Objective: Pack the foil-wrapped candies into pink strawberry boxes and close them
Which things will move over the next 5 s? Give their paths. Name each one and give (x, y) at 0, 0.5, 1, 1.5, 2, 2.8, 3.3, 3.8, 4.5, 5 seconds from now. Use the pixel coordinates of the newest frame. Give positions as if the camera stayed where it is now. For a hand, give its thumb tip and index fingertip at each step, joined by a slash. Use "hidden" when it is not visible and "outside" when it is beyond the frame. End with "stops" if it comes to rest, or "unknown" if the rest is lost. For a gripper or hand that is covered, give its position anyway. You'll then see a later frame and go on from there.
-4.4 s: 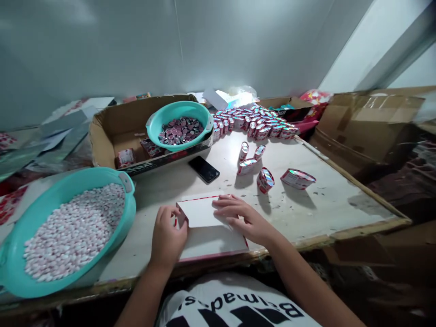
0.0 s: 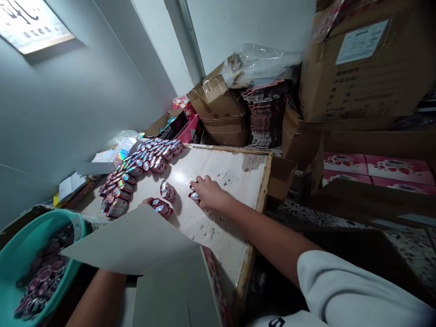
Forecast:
pink strawberry box with white inside: (163, 272) (163, 272) (163, 272) (163, 272) (163, 272) (162, 296) outside outside hidden hidden
foil-wrapped candy pack: (196, 185) (221, 224) (224, 223) (190, 276) (194, 269) (182, 286) hidden hidden hidden hidden
foil-wrapped candy pack: (195, 197) (224, 249) (215, 241) (174, 279) (185, 267) (172, 272) hidden hidden hidden hidden
pair of foil-wrapped candy packs: hidden hidden (117, 308) (159, 306) (181, 274) (166, 295) hidden hidden hidden hidden
right hand: (199, 201)/(192, 187) (235, 244)/(211, 224) (220, 245)/(212, 212) (199, 306)/(161, 269) (202, 282)/(172, 256) (173, 265)/(176, 243) outside (191, 241)/(187, 228) (194, 134)/(195, 139) (146, 137)/(149, 135)

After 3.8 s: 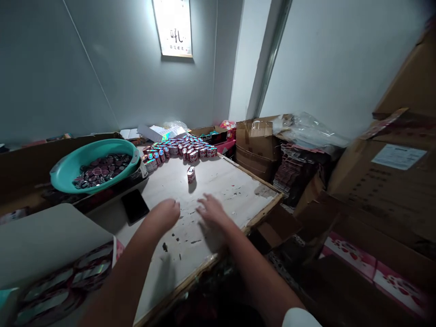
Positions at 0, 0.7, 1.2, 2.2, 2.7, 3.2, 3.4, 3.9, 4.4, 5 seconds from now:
pile of foil-wrapped candy packs: (180, 150) (180, 150) (180, 150) (183, 153) (183, 158) (179, 160) (177, 171) (180, 169) (182, 162) (188, 175)
left hand: (179, 198)/(179, 204) (174, 174)/(167, 175) (172, 183)/(168, 175) (171, 177)/(168, 175) (171, 180)/(168, 178) stops
right hand: (195, 208)/(195, 200) (232, 145)/(229, 150) (194, 129)/(196, 130) (195, 144)/(193, 146) (199, 153)/(195, 154) (181, 134)/(182, 137) (174, 135)/(177, 136) (178, 148)/(181, 152) (169, 136)/(171, 139) (165, 146)/(168, 147)

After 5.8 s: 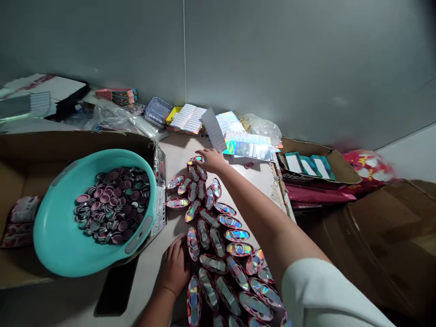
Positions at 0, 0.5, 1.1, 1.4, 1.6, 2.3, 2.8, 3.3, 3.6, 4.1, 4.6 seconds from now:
pile of foil-wrapped candy packs: (219, 250) (216, 269) (216, 270) (214, 270) (214, 273) (213, 288) (220, 284) (213, 290) (217, 292) (210, 291) (210, 291)
left hand: (184, 256)/(187, 241) (186, 256)/(186, 245) (184, 257)/(187, 246) (176, 258)/(181, 249) (162, 280)/(170, 267) (156, 291)/(166, 279) (156, 289)/(166, 277) (154, 290)/(165, 278) (159, 290)/(167, 276) (162, 291)/(169, 270) (159, 292)/(166, 277)
right hand: (194, 161)/(198, 154) (181, 188)/(187, 178) (178, 207)/(184, 192) (177, 211)/(184, 195) (176, 225)/(186, 207) (201, 218)/(201, 204) (258, 199)/(259, 194) (208, 207)/(207, 209) (207, 218)/(205, 219) (168, 180)/(173, 168) (201, 189)/(197, 181)

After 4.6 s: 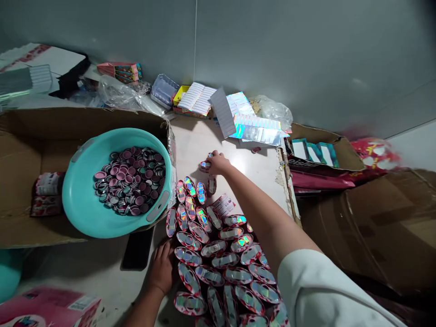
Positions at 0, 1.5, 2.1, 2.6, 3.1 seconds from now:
right hand: (209, 172)/(205, 163) (240, 228)/(230, 206) (240, 236)/(233, 217) (190, 164)/(186, 155) (177, 190)/(177, 185)

